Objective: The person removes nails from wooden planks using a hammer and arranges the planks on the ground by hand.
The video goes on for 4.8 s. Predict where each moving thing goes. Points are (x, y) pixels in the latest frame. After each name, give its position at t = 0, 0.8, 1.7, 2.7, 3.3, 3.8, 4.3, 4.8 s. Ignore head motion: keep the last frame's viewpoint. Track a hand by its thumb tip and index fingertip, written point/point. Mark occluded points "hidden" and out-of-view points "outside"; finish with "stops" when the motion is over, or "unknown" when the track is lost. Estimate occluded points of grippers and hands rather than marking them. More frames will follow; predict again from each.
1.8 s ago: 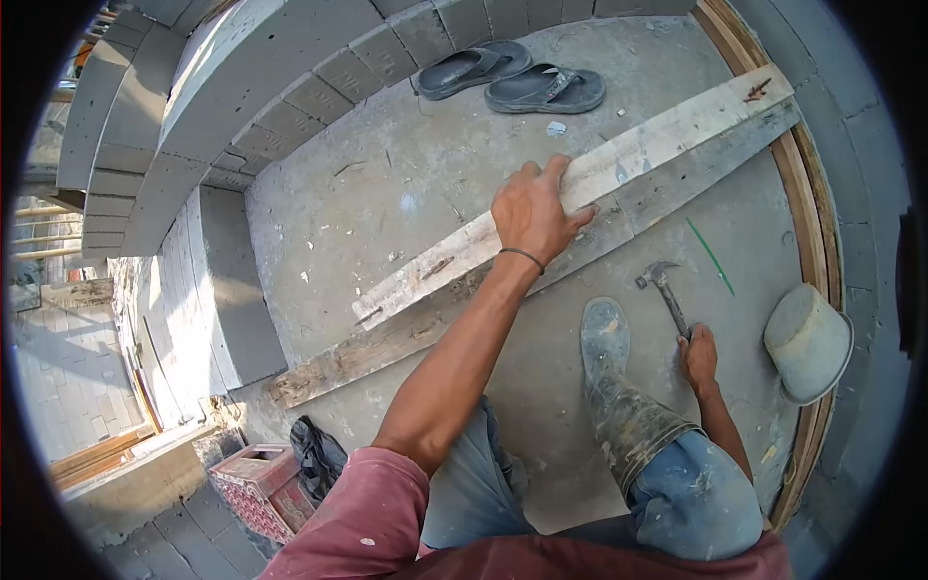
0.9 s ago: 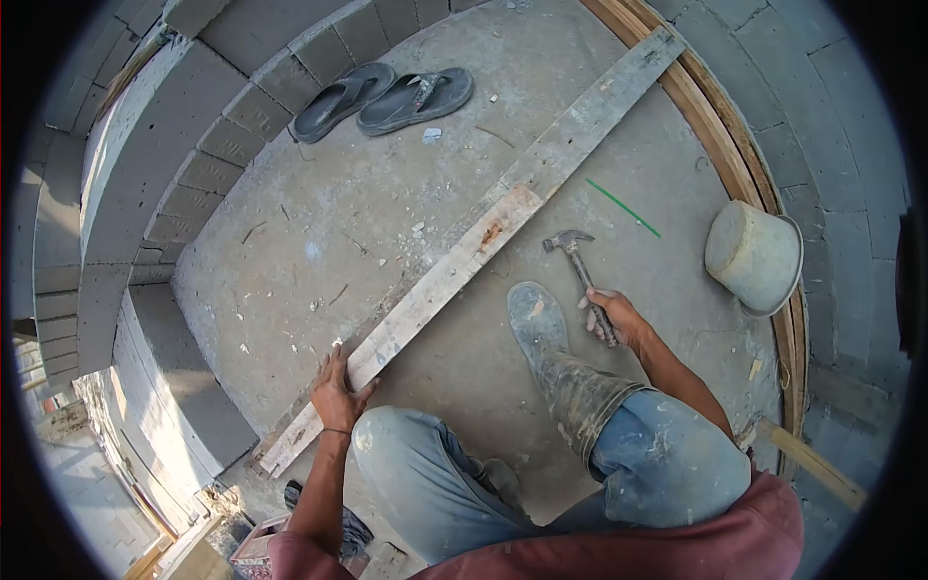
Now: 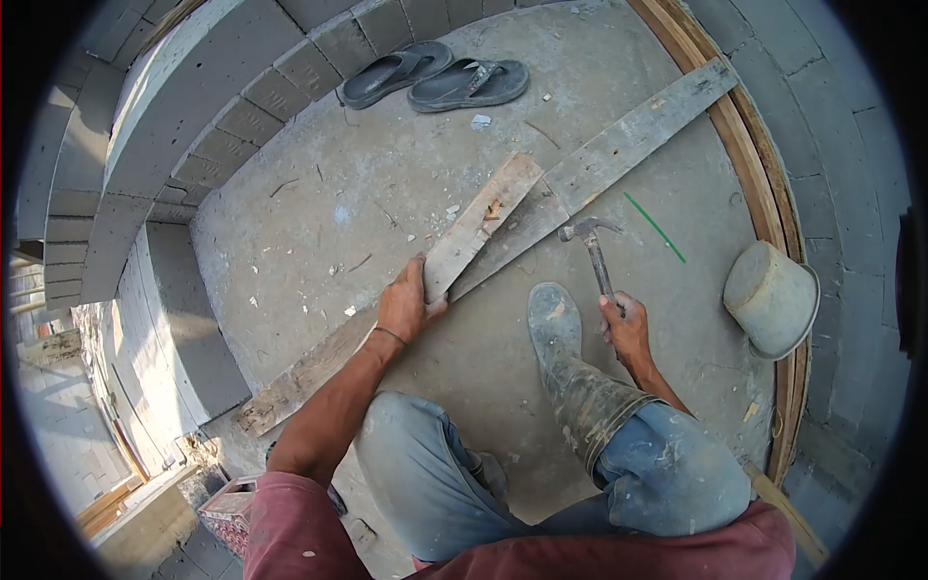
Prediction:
claw hammer: (599, 264) (540, 221) (503, 202) (570, 161) (497, 229) (493, 225) (601, 270) (491, 220)
left hand: (444, 296)/(421, 252) (446, 263)/(404, 239) (445, 267)/(414, 258) (446, 267)/(415, 260) (448, 267)/(417, 259) (446, 275)/(416, 267) (445, 262)/(411, 257) (444, 263)/(409, 255)
right hand: (601, 293)/(601, 310) (546, 255)/(557, 268) (519, 241)/(530, 239) (529, 223)/(539, 213) (515, 253)/(530, 249) (516, 251)/(529, 246) (547, 292)/(558, 272) (505, 261)/(519, 256)

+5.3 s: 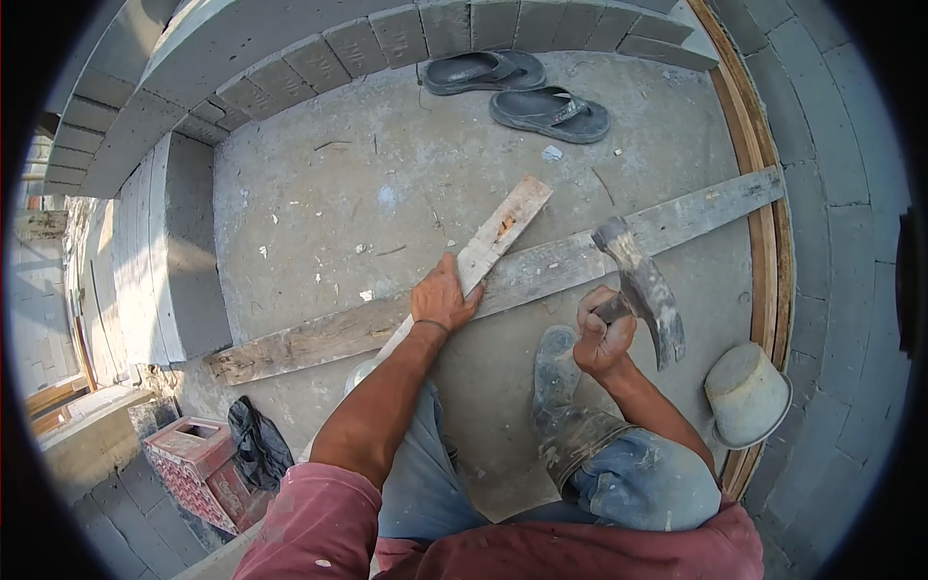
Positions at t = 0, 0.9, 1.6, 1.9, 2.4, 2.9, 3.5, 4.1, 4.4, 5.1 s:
claw hammer: (624, 302) (525, 275) (659, 261) (550, 259) (604, 307) (566, 340) (614, 318) (671, 294) (641, 291) (583, 270)
narrow pale plank with nails: (448, 290) (451, 288) (450, 289) (450, 289) (455, 269) (496, 293) (480, 306) (466, 307) (466, 309) (455, 313)
right hand: (576, 303)/(584, 296) (539, 302)/(554, 297) (615, 280)/(612, 282) (553, 296)/(565, 304) (605, 335)/(606, 351) (583, 369)/(590, 373) (633, 347)/(632, 332) (684, 304)/(666, 280) (631, 284)/(634, 288) (572, 280)/(584, 274)

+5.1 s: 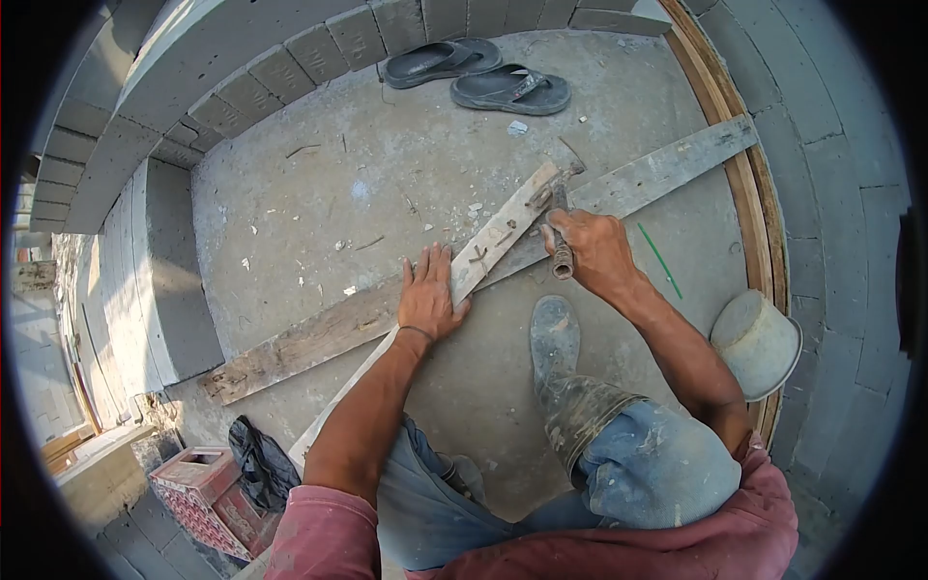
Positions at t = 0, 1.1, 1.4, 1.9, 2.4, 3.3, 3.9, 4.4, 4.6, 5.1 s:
claw hammer: (560, 220) (558, 153) (551, 136) (521, 175) (561, 150) (496, 214) (526, 152) (506, 154) (529, 177) (612, 122)
narrow pale plank with nails: (439, 294) (446, 285) (446, 279) (444, 266) (437, 266) (431, 300) (433, 304) (433, 298) stops
left hand: (466, 296)/(445, 246) (467, 290)/(444, 239) (462, 290)/(438, 239) (458, 283)/(434, 235) (464, 270)/(439, 226) (465, 311)/(418, 253) (449, 306)/(422, 266) (441, 283)/(422, 247) (441, 288)/(424, 254) (467, 299)/(423, 252)
right hand: (551, 233)/(562, 225) (539, 143)/(568, 166) (529, 137)/(556, 150) (478, 192)/(510, 200) (551, 115)/(573, 148) (455, 257)/(484, 257) (452, 198)/(479, 211) (477, 138)/(502, 148) (498, 171)/(526, 180) (657, 73)/(667, 92)

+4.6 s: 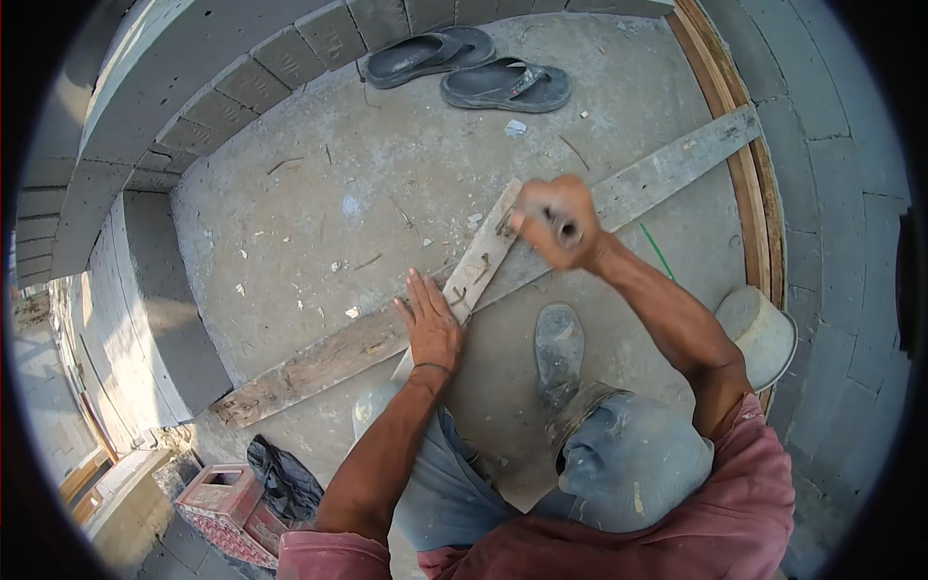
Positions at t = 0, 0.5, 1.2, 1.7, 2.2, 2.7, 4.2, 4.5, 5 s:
claw hammer: (544, 223) (622, 131) (628, 251) (515, 286) (482, 294) (517, 246) (516, 211) (559, 205) (569, 195)
narrow pale plank with nails: (439, 320) (440, 317) (448, 306) (428, 326) (420, 335) (416, 343) (432, 323) (438, 316) (428, 341)
left hand: (446, 308)/(426, 275) (473, 317)/(425, 273) (485, 316)/(438, 258) (473, 309)/(433, 264) (468, 311)/(432, 266) (468, 311)/(431, 267) (468, 303)/(429, 267) (473, 300)/(437, 262) (526, 264)/(477, 188)
right hand: (511, 218)/(540, 225) (673, 80)/(683, 103) (665, 208)/(676, 240) (496, 307)/(527, 317) (470, 347)/(498, 352) (543, 218)/(567, 238) (525, 164)/(552, 191) (525, 188)/(562, 206) (536, 218)/(575, 178)

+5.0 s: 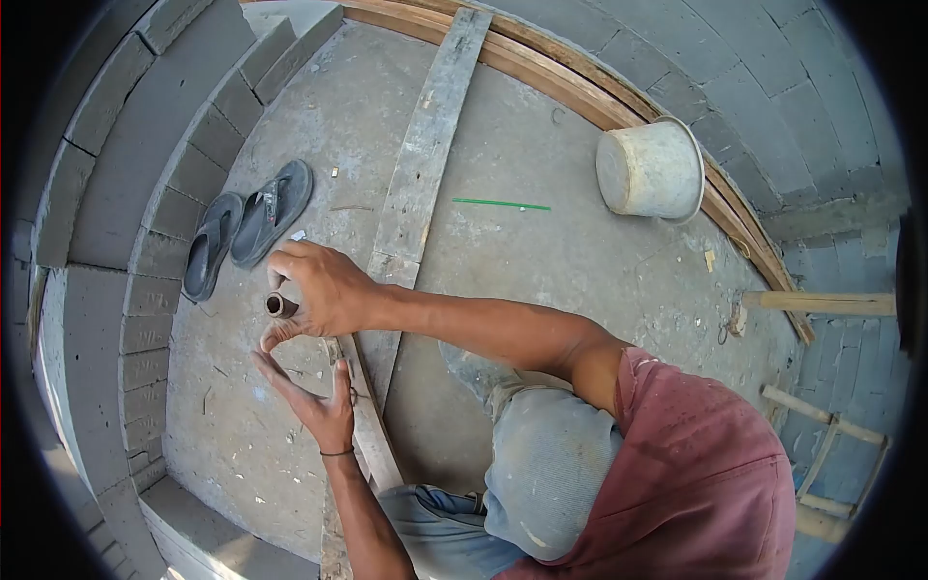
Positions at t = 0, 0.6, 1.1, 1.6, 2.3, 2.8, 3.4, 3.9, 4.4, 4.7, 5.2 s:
claw hammer: (287, 307) (289, 326) (306, 349) (313, 358) (319, 363) (297, 373) (301, 351) (290, 364) (243, 372) (260, 370) (273, 380)
wide grey plank: (429, 133) (427, 141) (444, 154) (369, 282) (364, 316) (234, 365) stops
left hand: (337, 359)/(259, 348) (288, 287)/(310, 300) (311, 353)/(323, 372) (335, 366)/(336, 390) (361, 393)/(354, 413) (344, 374)/(342, 397) (342, 363)/(335, 393) (332, 371)/(325, 399) (289, 357)/(286, 384) (313, 361)/(312, 390) (318, 390)/(317, 415)
right hand: (271, 355)/(289, 286) (415, 137)/(441, 139) (433, 136)/(458, 136) (423, 274)/(425, 253) (438, 299)/(429, 276) (350, 491)/(335, 471) (386, 477)/(372, 453) (372, 489)/(365, 474) (289, 478)/(286, 462) (295, 471)/(302, 456) (352, 499)/(354, 491)

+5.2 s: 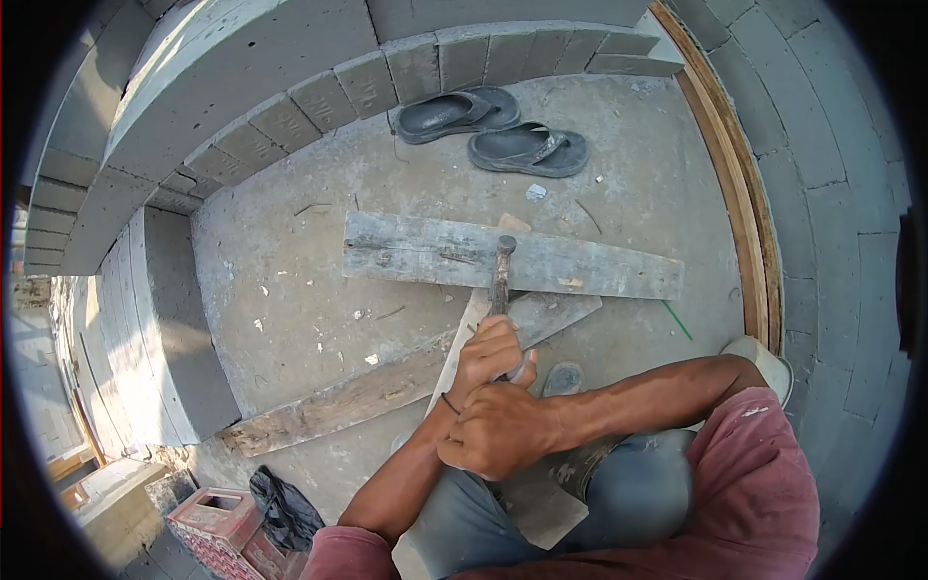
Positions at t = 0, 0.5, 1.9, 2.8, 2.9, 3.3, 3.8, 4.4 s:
claw hammer: (500, 297) (483, 270) (489, 272) (485, 247) (483, 250) (514, 262) (519, 258) hidden
left hand: (536, 343)/(513, 360) (512, 294)/(499, 263) (535, 252)/(521, 273) (533, 245)/(515, 261) (528, 242)/(512, 257) (532, 232)/(519, 257) (530, 224)/(516, 249) (483, 135)/(488, 135)
right hand: (463, 446)/(479, 442) (451, 315)/(514, 325) (563, 295)/(561, 337) (510, 218)/(514, 271) (490, 221)/(497, 277) (622, 468)/(670, 382) (567, 452)/(679, 353) (401, 70)/(584, 23)

